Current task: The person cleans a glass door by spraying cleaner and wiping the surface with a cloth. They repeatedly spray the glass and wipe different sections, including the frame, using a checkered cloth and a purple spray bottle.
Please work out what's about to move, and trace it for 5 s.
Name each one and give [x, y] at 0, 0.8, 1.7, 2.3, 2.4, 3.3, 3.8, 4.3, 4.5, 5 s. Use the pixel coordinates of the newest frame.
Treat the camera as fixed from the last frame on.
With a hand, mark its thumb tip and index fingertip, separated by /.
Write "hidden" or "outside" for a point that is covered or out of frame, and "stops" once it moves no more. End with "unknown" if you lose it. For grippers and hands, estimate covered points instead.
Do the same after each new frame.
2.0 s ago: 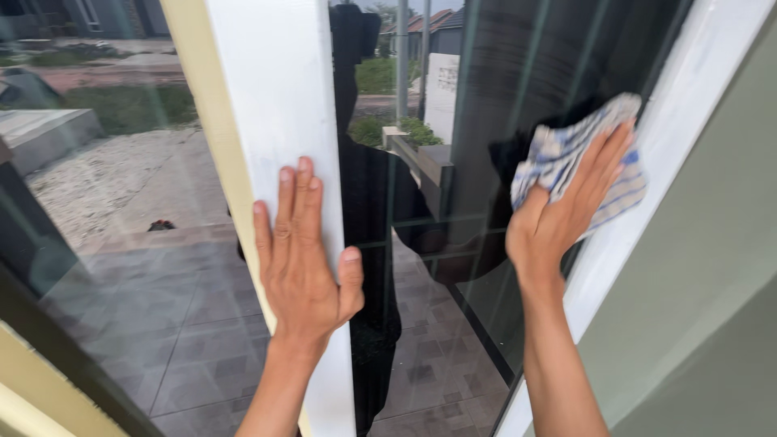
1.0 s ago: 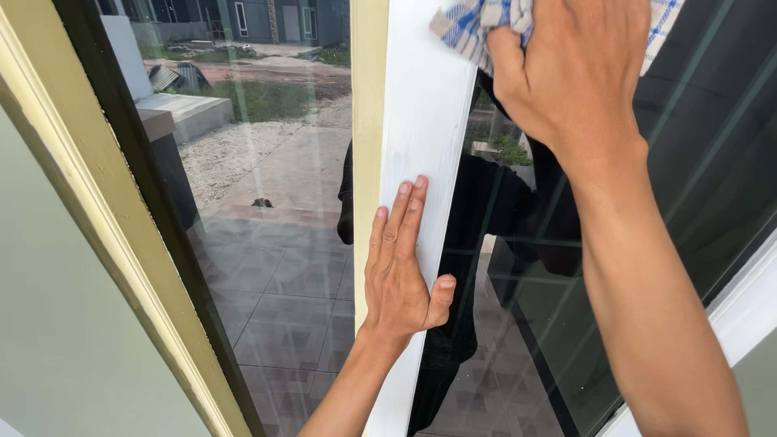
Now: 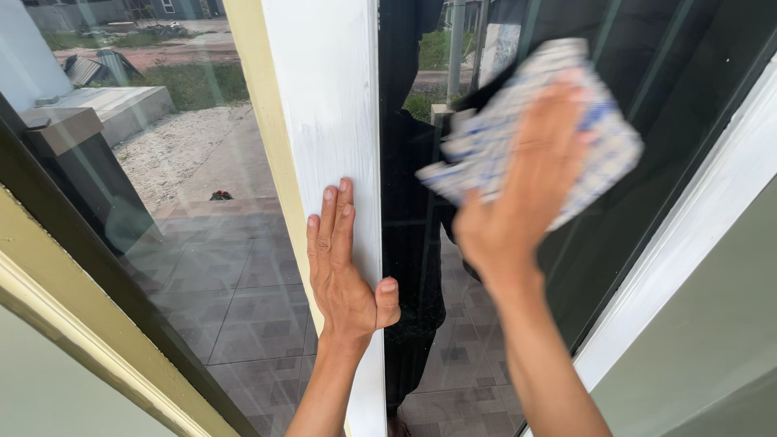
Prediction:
blue and white checkered cloth: [537, 136] [588, 218] [598, 221] [429, 277] [419, 304] [516, 331] [458, 381] [473, 354] [549, 326] [501, 365]
left hand: [389, 271]/[344, 204] [374, 282]/[345, 238] [373, 298]/[358, 258] [377, 329]/[367, 291] [372, 340]/[363, 307] [398, 401]/[395, 371] [404, 409]/[397, 381] [403, 417]/[387, 389] [405, 419]/[389, 391] outside/[403, 407]
right hand: [474, 176]/[536, 104] [554, 238]/[603, 197] [572, 232]/[618, 184] [398, 307]/[418, 257] [390, 331]/[397, 287] [486, 338]/[534, 322] [439, 401]/[439, 373] [454, 377]/[467, 332] [522, 342]/[558, 313] [482, 375]/[520, 358]

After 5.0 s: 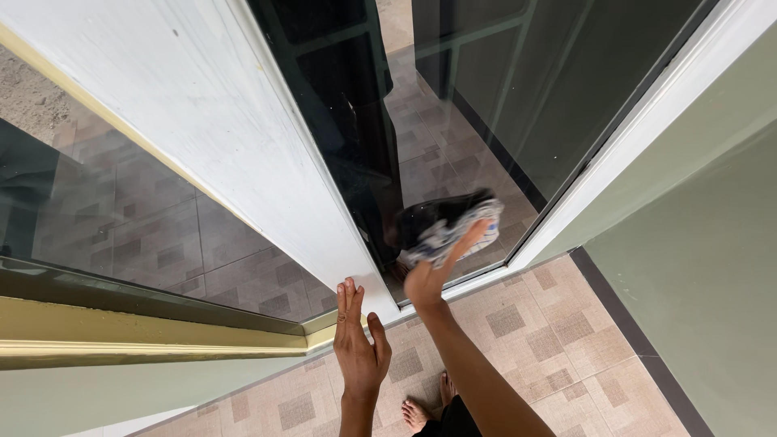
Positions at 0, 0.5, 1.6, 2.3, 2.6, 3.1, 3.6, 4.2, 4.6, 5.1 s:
blue and white checkered cloth: [452, 235] [453, 258] [485, 276] [409, 314] [480, 279] [506, 220] outside outside outside outside
left hand: [368, 314]/[357, 289] [369, 323]/[351, 297] [372, 338]/[360, 308] [366, 359]/[353, 326] [363, 376]/[347, 339] [374, 302]/[363, 275] [390, 100]/[374, 38] outside outside outside
right hand: [433, 247]/[471, 227] [435, 273]/[441, 254] [458, 288]/[495, 268] [399, 322]/[421, 298] [461, 292]/[494, 272] [479, 232]/[537, 212] [547, 15]/outside outside unknown

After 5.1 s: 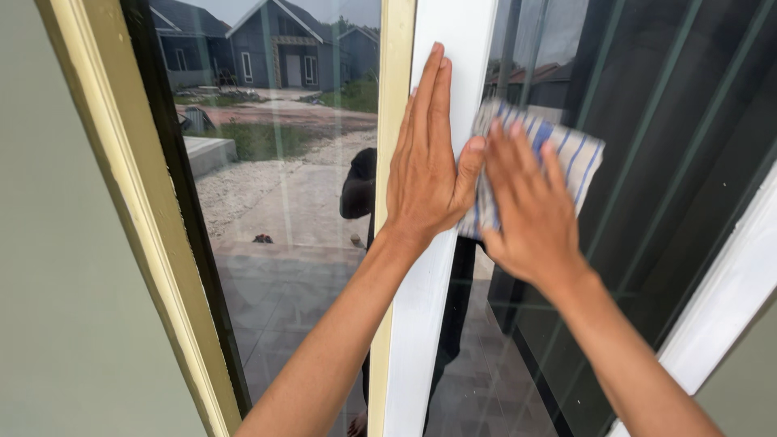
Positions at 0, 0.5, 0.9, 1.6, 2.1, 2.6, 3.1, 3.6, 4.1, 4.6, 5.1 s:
blue and white checkered cloth: [534, 168] [581, 115] [683, 42] [529, 155] [714, 181] [506, 245] [723, 310] [516, 377] outside outside outside
left hand: [481, 141]/[442, 71] [522, 147]/[487, 72] [515, 135]/[469, 65] [509, 159]/[465, 80] [497, 192]/[458, 121] [478, 228]/[455, 167] [478, 374]/[465, 328] [472, 396]/[459, 349] outside/[413, 431] outside outside
right hand: [485, 218]/[488, 149] [537, 167]/[545, 87] [645, 69]/outside [497, 197]/[496, 131] [680, 185]/[751, 148] [458, 270]/[472, 225] [675, 326]/[745, 301] [482, 405]/[497, 366] outside/[662, 430] outside outside

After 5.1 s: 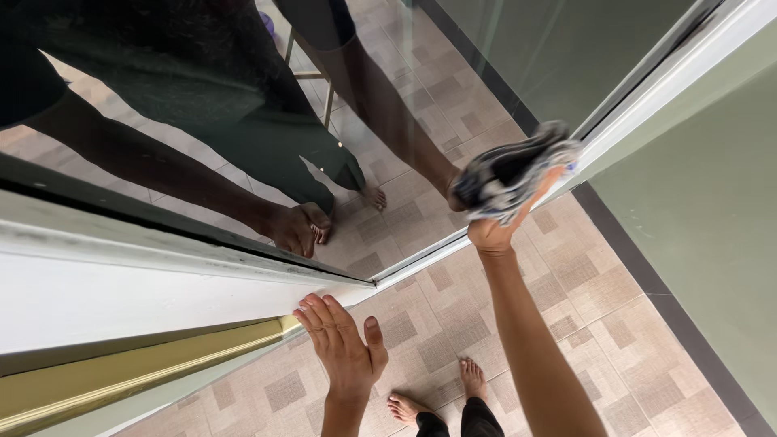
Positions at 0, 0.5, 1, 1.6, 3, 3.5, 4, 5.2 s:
blue and white checkered cloth: [520, 180] [390, 257] [519, 171] [516, 90] outside outside outside [439, 421]
left hand: [370, 319]/[327, 297] [388, 311]/[357, 282] [403, 311]/[386, 281] [404, 296]/[383, 266] outside outside outside [403, 432]/[434, 434]
right hand: [490, 209]/[524, 169] [368, 267]/[381, 239] [517, 173]/[499, 156] [478, 110]/[557, 80] outside outside outside outside

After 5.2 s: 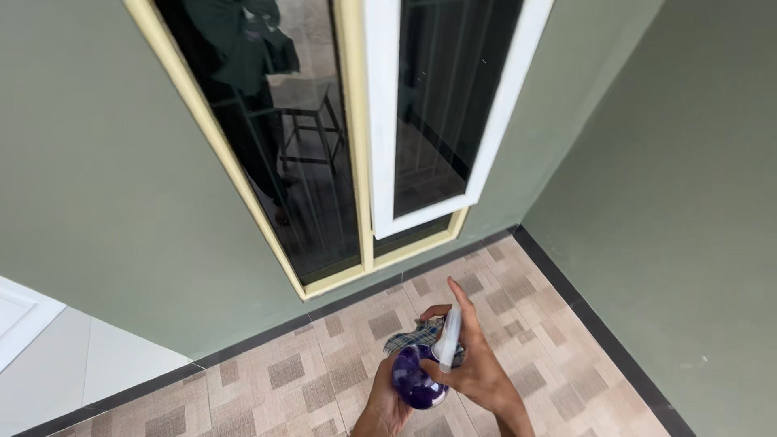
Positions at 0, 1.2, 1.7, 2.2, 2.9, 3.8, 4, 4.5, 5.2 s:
blue and white checkered cloth: [419, 339] [281, 172] [305, 243] [329, 298] outside outside outside outside [420, 390]
purple spray bottle: [424, 369] outside [271, 130] [344, 269] outside outside outside outside hidden
left hand: [397, 351]/[418, 350] [270, 175]/[285, 170] [292, 244]/[299, 246] [333, 305]/[338, 304] outside outside outside outside [431, 431]/[430, 398]
right hand: [424, 364]/[448, 289] outside [245, 89]/[252, 98] [331, 236]/[337, 227] outside outside outside outside [443, 391]/[423, 382]

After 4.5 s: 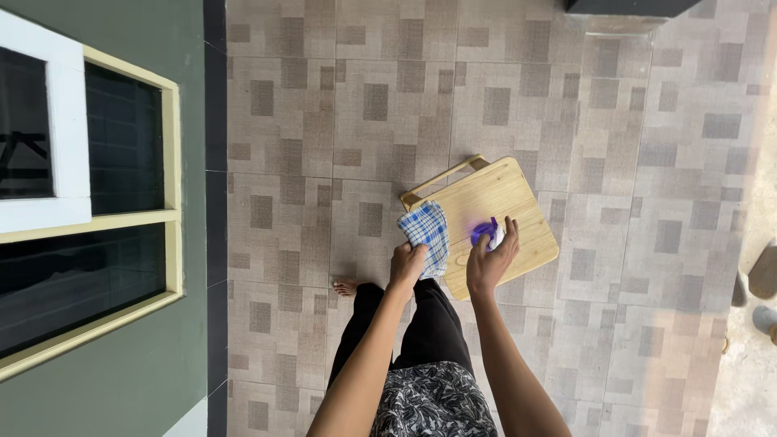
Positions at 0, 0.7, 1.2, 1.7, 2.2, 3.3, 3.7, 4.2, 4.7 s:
blue and white checkered cloth: [425, 237] [213, 319] outside outside hidden hidden hidden hidden hidden
left hand: [422, 246]/[427, 254] [228, 344]/[205, 328] outside unknown
right hand: [484, 236]/[504, 219] [242, 285]/[223, 301] outside outside unknown

